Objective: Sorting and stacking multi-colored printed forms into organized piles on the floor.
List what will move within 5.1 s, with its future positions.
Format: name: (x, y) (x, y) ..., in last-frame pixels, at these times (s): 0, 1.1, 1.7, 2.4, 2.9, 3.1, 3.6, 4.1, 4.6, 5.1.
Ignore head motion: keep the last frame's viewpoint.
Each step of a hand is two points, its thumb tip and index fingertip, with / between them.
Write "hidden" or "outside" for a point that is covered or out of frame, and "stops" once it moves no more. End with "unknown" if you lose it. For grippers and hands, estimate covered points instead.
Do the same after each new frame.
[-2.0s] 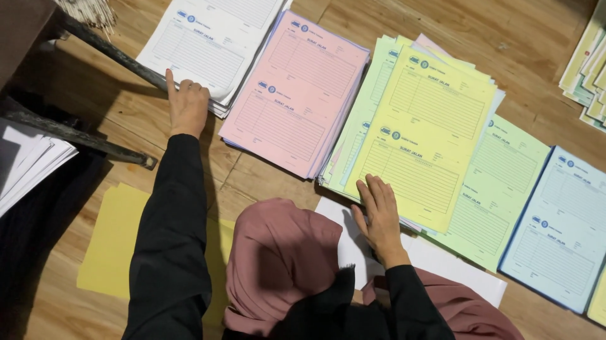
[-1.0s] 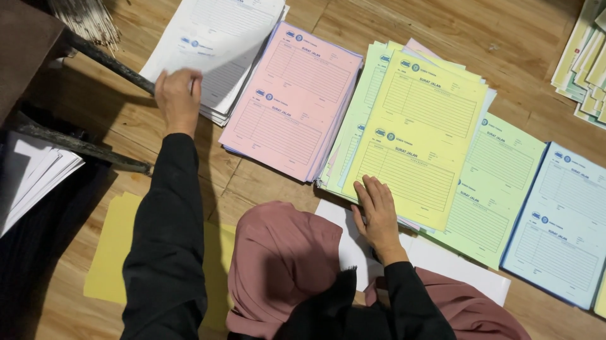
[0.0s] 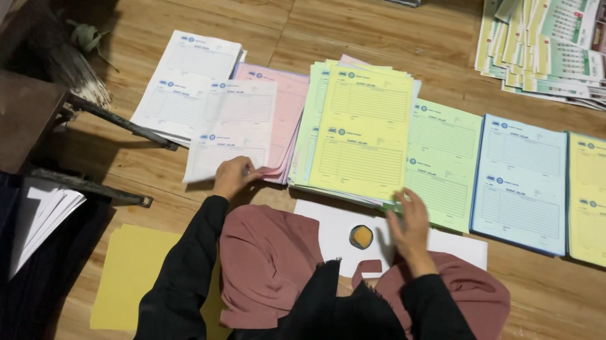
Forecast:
white printed form: (232, 129) (349, 129) (343, 120) stops
pink printed form: (284, 118) (395, 137) (391, 123) stops
yellow printed form: (589, 198) (589, 198) (603, 189) outside (553, 190) (544, 191) (540, 189) (536, 192) (535, 195) (536, 170)
blue printed form: (521, 183) (521, 183) (521, 183) (521, 183) (521, 183) (521, 183) (521, 183) (484, 164) (483, 163) (496, 175)
left hand: (259, 177)/(250, 174) (377, 185)/(393, 176) (364, 191)/(383, 174) (365, 190)/(382, 173) (365, 188)/(380, 174) (365, 189)/(379, 176) (363, 192)/(376, 177) (361, 193)/(375, 180) stops
right hand: (387, 212)/(395, 193) (529, 230)/(534, 221) (588, 255)/(589, 250) outside (507, 202)/(500, 197) (493, 216)/(485, 207) (484, 237)/(496, 222) (498, 234)/(495, 226) (491, 229)/(505, 229) (514, 208)/(523, 208)

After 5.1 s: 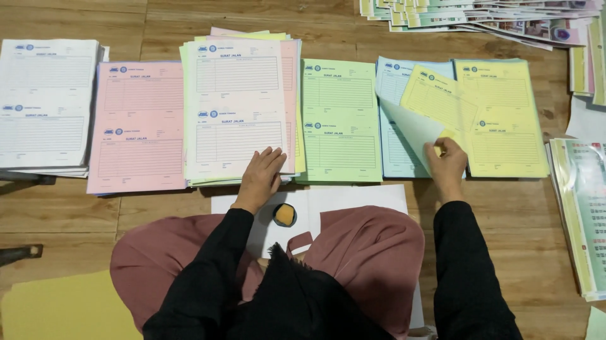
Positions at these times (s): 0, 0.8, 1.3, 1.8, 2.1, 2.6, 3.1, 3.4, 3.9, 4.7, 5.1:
yellow printed form: (440, 104) (359, 132) (350, 126) (349, 120) (352, 120) (353, 122) (344, 87) (250, 62) (242, 101) (287, 89) hidden
blue printed form: (407, 118) (304, 105) (279, 87) (275, 72) (277, 73) (279, 82) hidden hidden hidden hidden hidden
green printed form: (341, 120) (317, 88) (328, 69) (338, 64) (339, 63) (348, 151) (350, 103) (283, 34) hidden hidden hidden
white printed form: (45, 104) (45, 104) (45, 104) (59, 94) (54, 93) (56, 86) (141, 125) (139, 129) (137, 133) (230, 67) (237, 96)
pink printed form: (138, 127) (138, 127) (138, 127) (138, 127) (138, 127) (138, 127) (138, 127) (138, 127) (186, 111) (272, 62) (286, 96)
left hand: (277, 173)/(286, 154) (210, 162)/(204, 136) (103, 162)/(86, 137) (74, 152)/(79, 150) (64, 140)/(52, 143) (47, 110)/(41, 100) (172, 182)/(175, 175) (179, 179)/(176, 177) (169, 175)/(168, 177) (272, 131)/(282, 120) (278, 160)/(284, 144)
right hand: (426, 146)/(434, 144) (325, 172)/(325, 171) (327, 171)/(332, 171) (335, 169)/(339, 167) (339, 167)/(344, 166) (346, 163)/(351, 160) (365, 113)/(359, 97) (252, 105)/(236, 98) (224, 161)/(215, 152) (388, 156)/(389, 144) (497, 167)/(497, 148)

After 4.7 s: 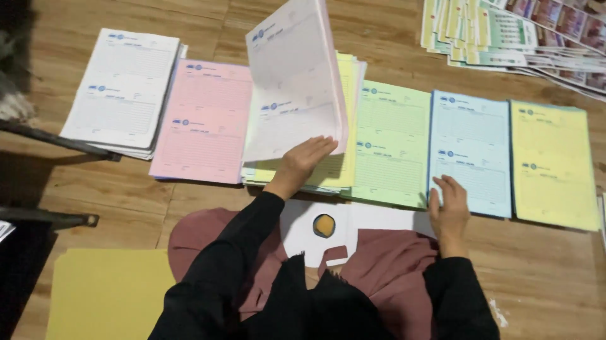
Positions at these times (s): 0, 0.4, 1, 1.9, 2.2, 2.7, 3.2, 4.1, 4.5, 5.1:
white printed form: (292, 85) (294, 111) (287, 115) stops
pink printed form: (333, 85) (340, 117) (335, 119) stops
yellow printed form: (553, 165) (553, 165) (540, 159) (543, 156) (544, 156) (591, 155) (496, 151) (491, 174) (495, 172) (495, 158)
blue printed form: (471, 153) (471, 153) (471, 153) (471, 153) (471, 153) (471, 153) (471, 153) (441, 146) (445, 150) (461, 181)
left hand: (326, 151)/(337, 142) (322, 179)/(332, 165) (318, 179)/(333, 165) (317, 180)/(332, 165) (316, 180)/(332, 166) (317, 180)/(331, 166) (317, 182)/(329, 169) (324, 220)/(338, 207) (308, 242)/(324, 229) (312, 241)/(322, 228)
right hand: (433, 191)/(436, 179) (543, 218)/(546, 199) (539, 215)/(538, 213) (534, 209)/(539, 207) (534, 212)/(538, 218) outside (484, 190)/(484, 194) (455, 215)/(464, 214) (457, 217)/(468, 220) (511, 202)/(512, 199)

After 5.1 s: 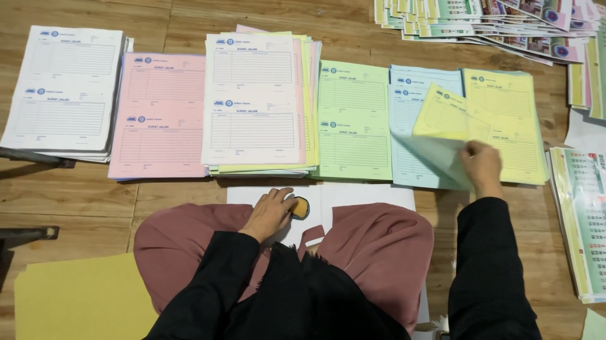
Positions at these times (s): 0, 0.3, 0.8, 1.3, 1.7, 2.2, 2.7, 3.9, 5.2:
yellow printed form: (450, 118) (436, 108) (388, 133) (403, 108) (405, 108) (352, 100) (292, 90) (299, 85) (299, 85)
blue printed form: (421, 142) (407, 85) (350, 98) (355, 76) (355, 78) (296, 73) (226, 67) (229, 76) hidden
green printed form: (353, 120) (353, 120) (330, 104) (354, 118) (365, 124) (341, 62) (217, 79) (219, 89) hidden
white printed form: (63, 88) (63, 88) (63, 88) (63, 88) (63, 88) (69, 75) (69, 79) (159, 121) (259, 83)
pink printed form: (159, 115) (159, 115) (159, 115) (159, 115) (159, 115) (159, 115) (159, 115) (208, 92) (214, 96)
left hand: (287, 213)/(295, 200) (287, 211)/(296, 197) (286, 211)/(295, 198) (143, 128)/(145, 115) (86, 143)/(78, 119) (72, 131)/(75, 132) (75, 127)/(71, 127) (179, 157)/(175, 159) (283, 207)/(294, 187)
right hand: (465, 153)/(465, 150) (417, 122)/(413, 129) (339, 174)/(341, 167) (370, 126)/(374, 124) (365, 132)/(370, 134) (323, 51)/(316, 38) (226, 135)/(220, 129) (287, 197)/(286, 182) (289, 210)/(302, 184)

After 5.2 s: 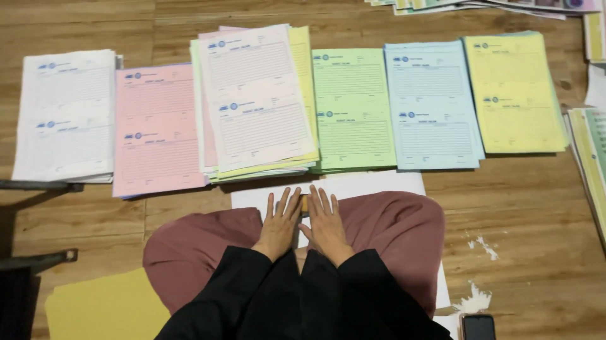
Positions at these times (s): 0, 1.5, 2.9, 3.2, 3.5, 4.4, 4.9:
yellow printed form: (514, 93) (510, 91) (438, 111) (434, 107) (437, 74) (340, 111) (349, 93)
blue printed form: (431, 106) (431, 106) (399, 100) (395, 109) (417, 95) hidden hidden
green printed form: (352, 109) (352, 109) (352, 109) (352, 109) (352, 109) (332, 72) (374, 96)
white printed form: (64, 115) (64, 115) (64, 115) (64, 115) (64, 115) (64, 115) (76, 107)
left hand: (292, 222)/(301, 201) (302, 213)/(307, 208) (303, 214)/(303, 213) (301, 215)/(301, 214) (302, 223)/(298, 219) (112, 168)/(96, 146) (95, 159)/(96, 155)
right hand: (298, 225)/(309, 197) (521, 154)/(525, 129) (428, 169)/(436, 163) (435, 172)/(439, 171) (455, 106)/(465, 91) (346, 170)/(345, 167) (396, 134)/(399, 140)

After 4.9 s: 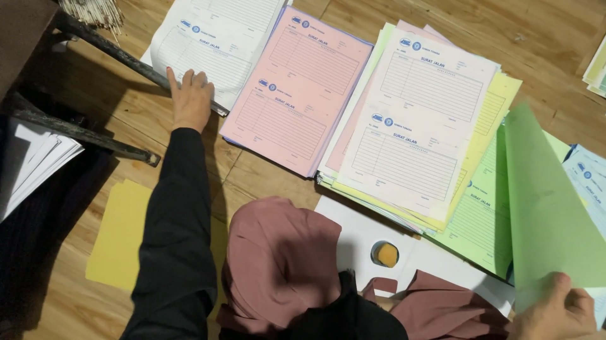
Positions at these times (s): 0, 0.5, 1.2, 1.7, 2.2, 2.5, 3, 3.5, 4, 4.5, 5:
yellow printed form: (548, 211) (572, 196) (537, 213) (525, 232) outside stops
green printed form: (549, 208) (544, 213) (540, 146) (356, 113) hidden hidden hidden hidden hidden hidden hidden
white printed form: (216, 36) (212, 33) (281, 110) (274, 115) (355, 95) (450, 149) (439, 136) (438, 129) stops
pink printed form: (296, 92) (296, 92) (296, 92) (319, 114) (340, 141) (499, 115) hidden hidden hidden hidden hidden
left hand: (204, 97)/(206, 94) (182, 63)/(182, 55) (281, 176)/(280, 175) (265, 171)/(260, 163) (367, 120)/(370, 116) (450, 217)/(477, 216) (423, 218)/(453, 216) (423, 215)/(453, 208) (426, 211)/(458, 203) (421, 210)/(455, 198) (423, 213)/(453, 203)
right hand: (563, 280)/(559, 286) (561, 277)/(561, 281) (467, 190)/(457, 174) (350, 214)/(360, 189) (410, 277)/(417, 262) (414, 281)/(409, 267) (410, 274)/(407, 270) outside outside outside (590, 259)/(588, 263)

